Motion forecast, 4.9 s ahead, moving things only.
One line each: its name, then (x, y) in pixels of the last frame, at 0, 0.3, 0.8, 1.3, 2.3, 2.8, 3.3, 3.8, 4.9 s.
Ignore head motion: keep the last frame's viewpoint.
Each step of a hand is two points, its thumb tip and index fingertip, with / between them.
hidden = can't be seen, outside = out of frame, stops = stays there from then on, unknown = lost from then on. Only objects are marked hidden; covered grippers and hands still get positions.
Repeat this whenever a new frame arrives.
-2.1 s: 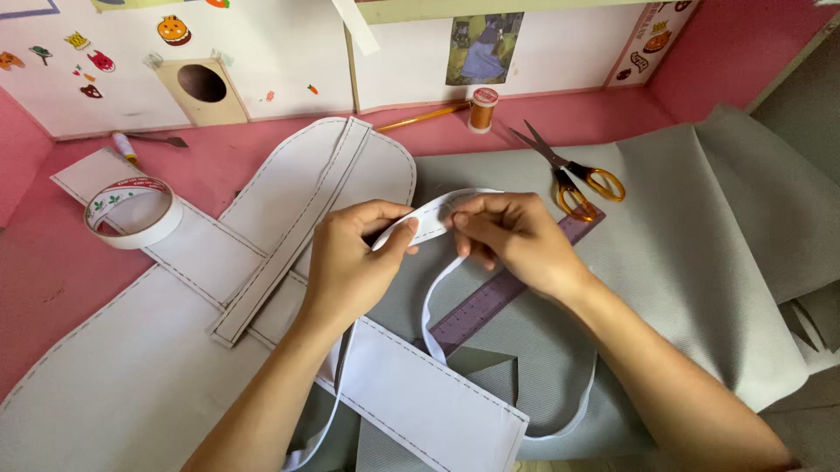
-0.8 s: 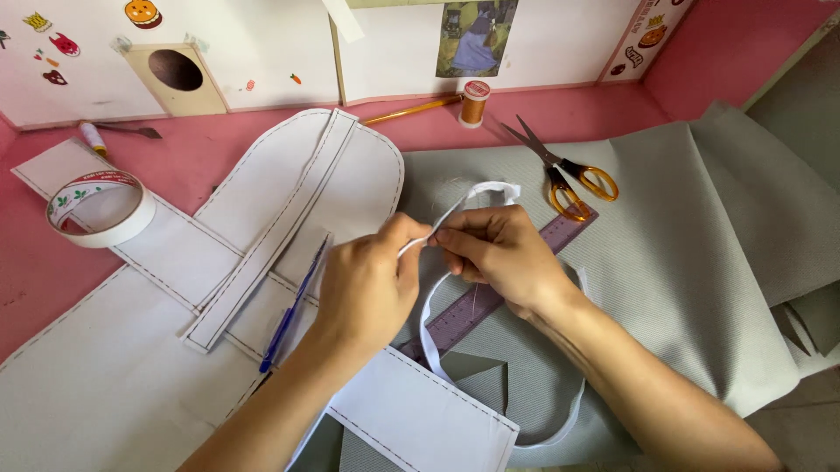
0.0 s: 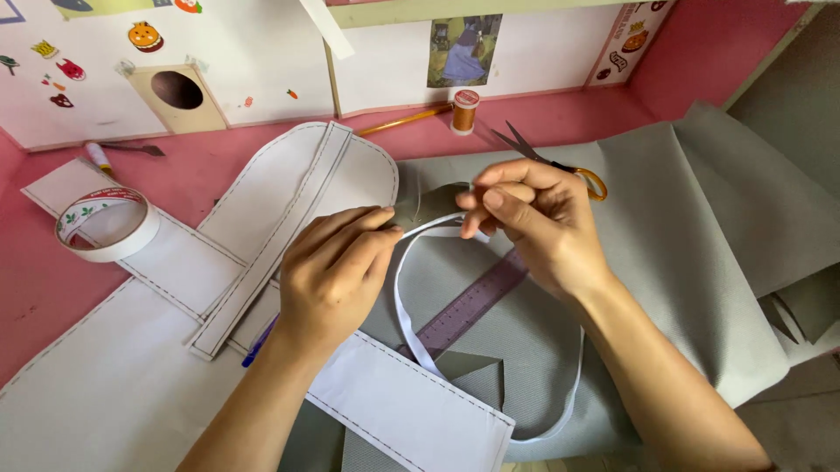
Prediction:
white zipper with fabric strip: (423, 226) (434, 237) (431, 242) (432, 242) (423, 260) (429, 264) (426, 263) (444, 263) (410, 252)
sewing needle with thread: (470, 187) (455, 218) (437, 232) (440, 231) (429, 250) (437, 251) (441, 257) hidden (409, 235)
left hand: (388, 219)/(392, 240) (412, 233)/(415, 249) (413, 233)/(417, 253) (413, 231)/(420, 250) (394, 247)/(417, 255) (414, 266)/(430, 266) (427, 263)/(440, 261) (426, 262)/(436, 264) (412, 239)/(417, 235)
right hand: (488, 197)/(479, 182) (471, 212)/(458, 222) (451, 226)/(442, 240) (452, 220)/(440, 237) (441, 236)/(435, 255) (438, 237)/(433, 248) (443, 244)/(447, 253) (444, 234)/(440, 241) (412, 232)/(409, 232)

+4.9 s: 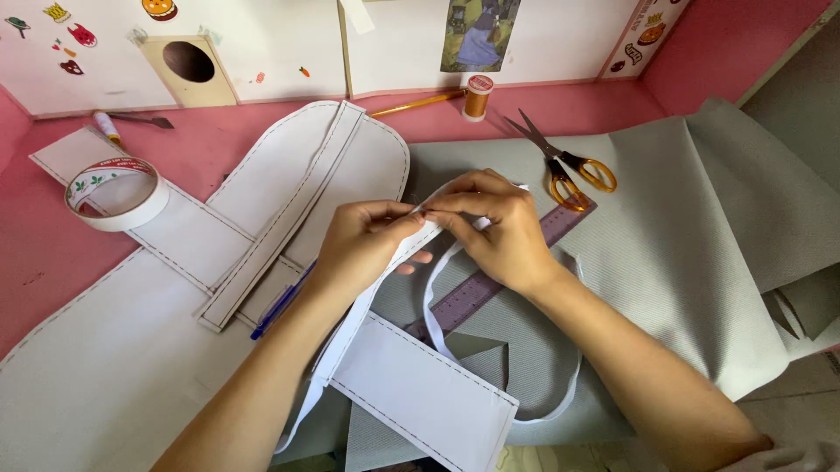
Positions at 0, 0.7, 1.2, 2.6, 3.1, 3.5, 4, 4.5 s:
white zipper with fabric strip: (423, 231) (366, 172) (387, 178) (427, 209) (427, 208) (426, 206) (423, 210) (426, 201)
sewing needle with thread: (423, 214) (511, 146) (492, 181) (436, 210) (435, 209) (435, 207) stops
left hand: (425, 218)/(429, 216) (350, 177)/(354, 171) (367, 189)/(380, 185) (417, 213)/(424, 200) (420, 211)/(423, 200) (422, 211)/(425, 200) (415, 209)/(424, 206) (400, 206)/(417, 205)
right hand: (426, 211)/(423, 210) (520, 147)/(515, 148) (498, 181)/(487, 185) (444, 215)/(436, 223) (442, 213)/(432, 224) (443, 212)/(432, 221) (440, 212)/(432, 220) (434, 202)/(426, 218)

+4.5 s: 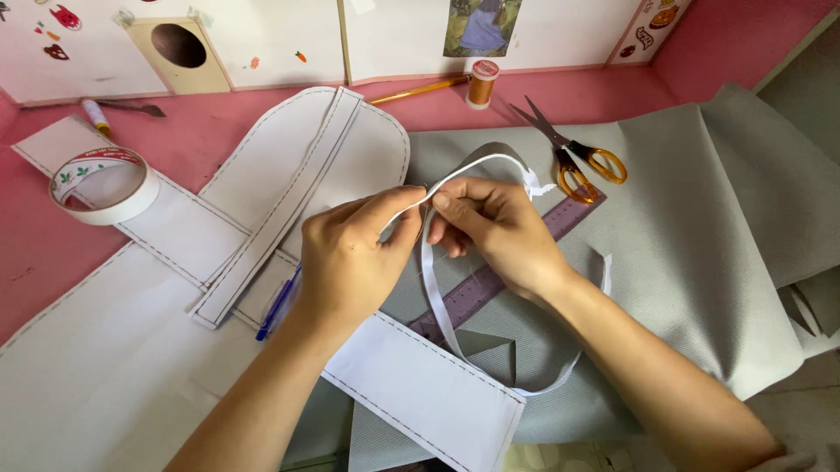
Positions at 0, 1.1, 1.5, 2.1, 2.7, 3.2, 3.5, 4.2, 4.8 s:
white zipper with fabric strip: (428, 197) (457, 229) (450, 220) (474, 289) (491, 330) (446, 269) (445, 278) (445, 247) (453, 228)
sewing needle with thread: (432, 199) (456, 203) (450, 180) (557, 119) (525, 116) hidden hidden hidden hidden
left hand: (401, 202)/(419, 201) (442, 224)/(458, 218) (424, 216)/(433, 207) (449, 280)/(465, 270) (472, 310)/(506, 294) (442, 232)/(466, 259) (440, 234)/(470, 276) (430, 238)/(428, 261) (425, 225)/(409, 203)
right hand: (437, 197)/(428, 214) (459, 189)/(450, 204) (446, 192)/(439, 195) (565, 122)/(558, 121) (527, 124)/(515, 124) (469, 275)/(468, 263) (473, 286)/(475, 275) (463, 243)/(478, 246) (475, 214)/(467, 174)

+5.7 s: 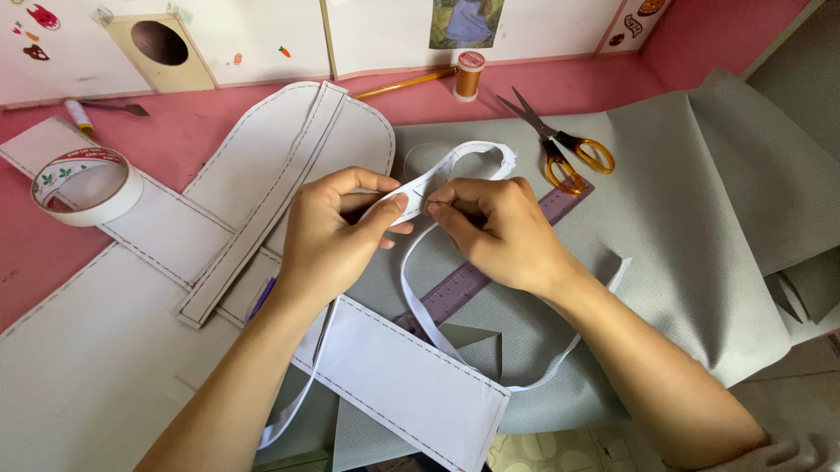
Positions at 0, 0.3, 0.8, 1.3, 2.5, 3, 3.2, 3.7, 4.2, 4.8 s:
white zipper with fabric strip: (417, 195) (414, 195) (415, 194) (415, 197) (429, 196) (428, 204) (428, 206) (430, 209) (428, 217) (434, 220)
sewing needle with thread: (423, 198) (420, 197) (422, 198) (423, 198) (451, 183) (430, 197) (430, 199) (430, 202) (429, 208) (439, 212)
left hand: (403, 202)/(403, 190) (404, 200)/(402, 191) (405, 197)/(403, 194) (393, 207)/(403, 197) (385, 184)/(404, 209) (399, 189)/(409, 212) (398, 189)/(411, 212) (405, 192)/(417, 212) (409, 214)/(418, 217) (414, 212)/(425, 214)
right hand: (438, 207)/(431, 220) (438, 208)/(425, 216) (437, 205)/(428, 218) (436, 207)/(426, 218) (467, 178)/(454, 179) (446, 185)/(438, 193) (444, 186)/(437, 193) (443, 187)/(433, 193) (435, 197)/(426, 199) (442, 200)/(442, 215)

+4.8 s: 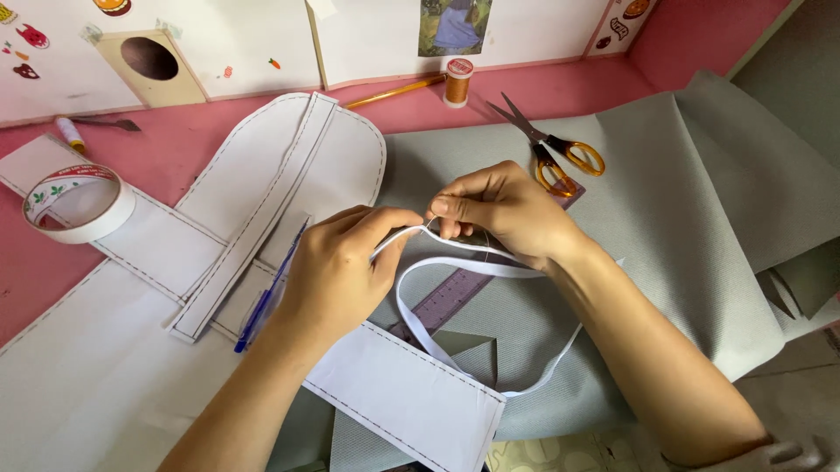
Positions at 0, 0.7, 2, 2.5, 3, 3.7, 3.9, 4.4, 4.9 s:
white zipper with fabric strip: (425, 229) (437, 242) (408, 223) (415, 221) (347, 164) (414, 198) (415, 206) (402, 195) (404, 201)
sewing needle with thread: (430, 220) (431, 228) (407, 211) (419, 203) (453, 161) (411, 210) (411, 216) (439, 176) (419, 184)
left hand: (405, 222)/(416, 224) (421, 235)/(427, 231) (398, 215)/(404, 212) (404, 220)/(408, 219) (322, 177)/(328, 168) (395, 199)/(403, 199) (400, 202)/(405, 205) (379, 209)/(388, 198) (392, 213)/(393, 201)
right hand: (433, 208)/(433, 224) (424, 218)/(421, 227) (412, 206)/(409, 213) (430, 197)/(428, 199) (464, 161)/(448, 163) (412, 209)/(410, 206) (413, 219)/(415, 218) (452, 184)/(431, 175) (427, 197)/(420, 206)

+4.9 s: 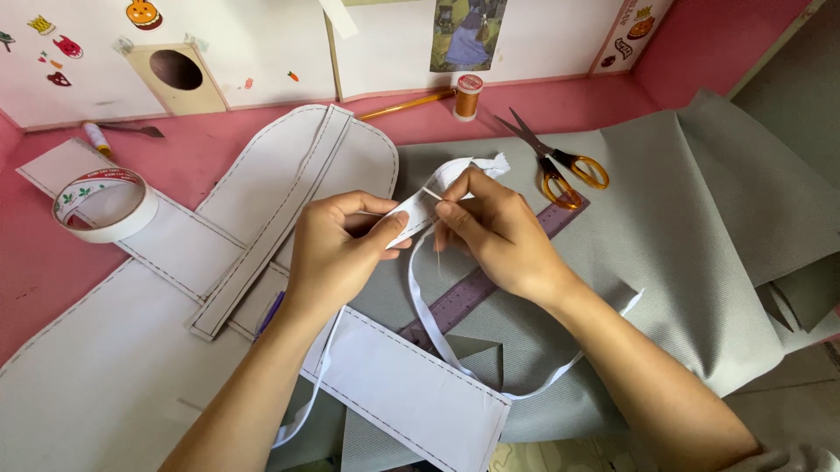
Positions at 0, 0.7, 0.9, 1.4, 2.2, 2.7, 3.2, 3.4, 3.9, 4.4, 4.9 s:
white zipper with fabric strip: (417, 210) (415, 211) (414, 211) (414, 211) (413, 202) (424, 212) (422, 232) (438, 230) (439, 228) (446, 233) (450, 239)
sewing needle with thread: (432, 194) (421, 210) (421, 209) (422, 208) (418, 210) (431, 216) (449, 199) (456, 193) (452, 191) (540, 125) (534, 121)
left hand: (406, 221)/(406, 209) (404, 220)/(408, 208) (405, 220)/(406, 209) (407, 220)/(407, 209) (388, 202)/(406, 206) (396, 206)/(415, 214) (410, 234)/(420, 236) (430, 238)/(440, 235) (412, 235)/(423, 232) (424, 241)/(431, 218) (428, 246)/(435, 222)
right hand: (440, 207)/(432, 215) (438, 213)/(422, 230) (439, 213)/(420, 228) (438, 214)/(416, 225) (429, 213)/(413, 230) (437, 215)/(431, 228) (439, 198)/(432, 217) (464, 172)/(446, 200) (438, 201)/(433, 199) (544, 124)/(534, 125) (538, 118)/(529, 125)

